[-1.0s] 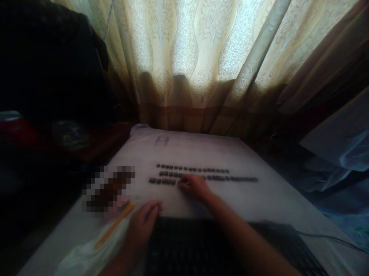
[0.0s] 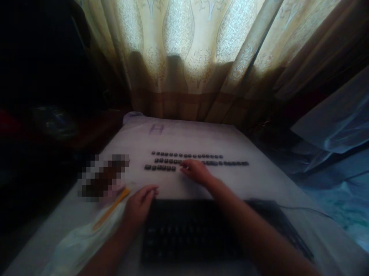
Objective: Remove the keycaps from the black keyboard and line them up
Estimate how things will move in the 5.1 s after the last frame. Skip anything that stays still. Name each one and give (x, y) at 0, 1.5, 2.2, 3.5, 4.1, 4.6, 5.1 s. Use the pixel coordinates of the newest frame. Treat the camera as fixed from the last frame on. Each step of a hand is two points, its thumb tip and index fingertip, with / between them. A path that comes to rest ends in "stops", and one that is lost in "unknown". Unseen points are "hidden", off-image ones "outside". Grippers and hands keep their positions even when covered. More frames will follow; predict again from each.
wire keycap puller: hidden (221, 198) (212, 185) (211, 193) (209, 195) (199, 206) (197, 203)
left hand: (153, 192)/(157, 188) (155, 192)/(156, 188) (155, 192)/(157, 188) (156, 192)/(157, 189) (156, 193)/(157, 189) (155, 192)/(158, 189) (162, 198)/(165, 194)
right hand: (182, 169)/(180, 167) (227, 207)/(225, 206) (207, 195)/(207, 190) (205, 192)/(201, 202) (203, 198)/(200, 206) (197, 215)/(191, 216) (195, 214)/(190, 215)

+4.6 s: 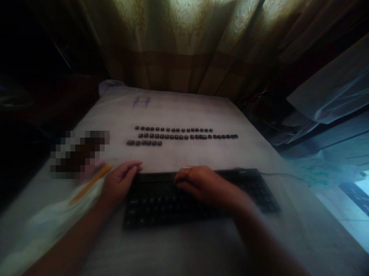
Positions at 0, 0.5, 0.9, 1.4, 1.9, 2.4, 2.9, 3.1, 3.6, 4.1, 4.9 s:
wire keycap puller: (180, 177) (179, 175) (182, 169) (189, 162) (194, 154) (182, 168) (176, 174) (187, 167) (192, 187) hidden hidden
black keycap: hidden hidden hidden (181, 183) (178, 172) (163, 187) (160, 185) (160, 183) (159, 181) (161, 183) (164, 184)
left hand: (136, 167)/(140, 163) (143, 172)/(148, 168) (143, 172)/(147, 169) (143, 172)/(147, 169) (145, 174)/(146, 169) (164, 195)/(164, 179) (163, 190)/(165, 182) (160, 187)/(162, 178) (159, 186)/(160, 178) (160, 189)/(164, 179) (159, 188)/(167, 176)
right hand: (178, 186)/(172, 187) (176, 185)/(171, 185) (177, 178)/(176, 181) (182, 170)/(182, 171) (185, 158)/(185, 157) (171, 176)/(169, 176) (166, 180)/(158, 182) (178, 170)/(171, 167) (197, 175)/(191, 184) (191, 176)/(184, 177) (170, 185)/(166, 180)

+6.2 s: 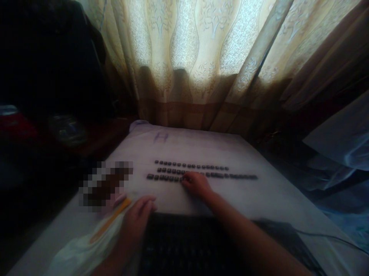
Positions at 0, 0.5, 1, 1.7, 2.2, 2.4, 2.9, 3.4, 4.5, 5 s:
wire keycap puller: hidden hidden hidden (215, 238) (220, 237) (222, 235) (225, 236) (234, 206) (213, 224) (211, 226)
right hand: (184, 181)/(182, 179) (184, 181)/(182, 179) (185, 182)/(183, 176) (227, 220)/(224, 224) (230, 245)/(218, 241) (226, 239)/(209, 216) (222, 220)/(208, 217) (218, 211)/(209, 205) (207, 236)/(205, 239) (206, 236)/(204, 240)

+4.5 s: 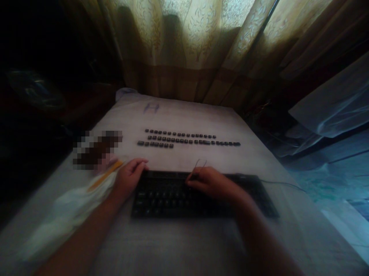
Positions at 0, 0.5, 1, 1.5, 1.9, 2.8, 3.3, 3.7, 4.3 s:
wire keycap puller: (194, 176) (193, 178) (200, 170) (199, 169) (191, 181) hidden hidden (175, 187) (175, 187)
black keycap: hidden hidden (189, 187) (181, 181) (175, 184) (169, 178) (170, 180) (182, 150) (176, 147)
left hand: (144, 163)/(147, 163) (144, 163)/(147, 162) (148, 166)/(150, 164) (158, 174)/(159, 171) (177, 189)/(179, 184) (166, 179)/(169, 173) (168, 182)/(173, 173) (147, 166)/(151, 160) (136, 159)/(141, 159)
right hand: (189, 184)/(186, 186) (188, 185)/(186, 188) (190, 178)/(189, 185) (187, 174)/(185, 183) (179, 184)/(172, 187) (176, 186)/(173, 187) (172, 185)/(169, 180) (183, 154)/(181, 151) (177, 148)/(176, 144)

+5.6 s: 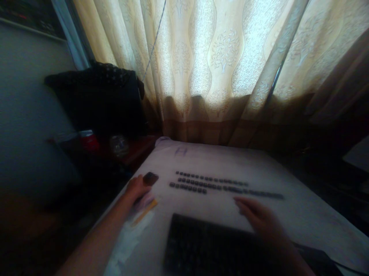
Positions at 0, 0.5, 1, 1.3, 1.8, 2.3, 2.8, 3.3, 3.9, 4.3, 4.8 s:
wire keycap puller: (208, 239) (208, 239) (208, 239) (208, 239) (215, 233) (222, 226) (255, 232) (246, 236) (241, 248) (245, 246) (252, 238)
black smartphone: (144, 185) (138, 178) (146, 177) (150, 180) stops
left hand: (150, 185)/(145, 180) (141, 170)/(141, 175) (154, 169)/(151, 171) (159, 177)/(153, 174) (163, 181)/(158, 173) (183, 216)/(184, 207) (181, 214)/(184, 212) (182, 215)/(185, 213) (182, 216)/(185, 215) stops
right hand: (239, 204)/(232, 200) (234, 205)/(228, 202) (239, 204)/(232, 201) (231, 211)/(224, 208) (208, 239)/(206, 240) (223, 231)/(219, 228) (240, 235)/(241, 237) (234, 240)/(233, 241) (230, 246)/(227, 250) (233, 244)/(228, 250) (240, 238)/(236, 244)

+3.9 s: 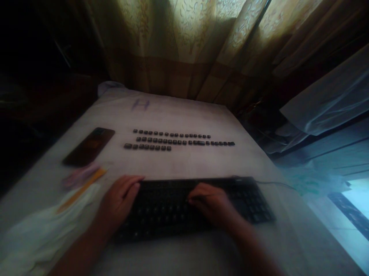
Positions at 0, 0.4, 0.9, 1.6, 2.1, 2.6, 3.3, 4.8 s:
wire keycap puller: (199, 197) (203, 194) (210, 187) (193, 227) (185, 230) (184, 219) (181, 201) hidden
black keycap: hidden hidden (191, 195) (170, 219) (165, 208) (163, 208) (163, 209) (175, 149)
left hand: (136, 184)/(142, 179) (138, 184)/(143, 180) (138, 185)/(143, 180) (168, 225)/(171, 208) (159, 212)/(165, 205) (161, 212)/(161, 204) (161, 212)/(161, 205) (121, 177)/(127, 172)
right hand: (190, 198)/(186, 201) (193, 195)/(187, 200) (199, 189)/(196, 194) (178, 224)/(172, 224) (176, 222)/(167, 212) (181, 206)/(173, 199) (170, 217)/(166, 206) (176, 150)/(174, 147)

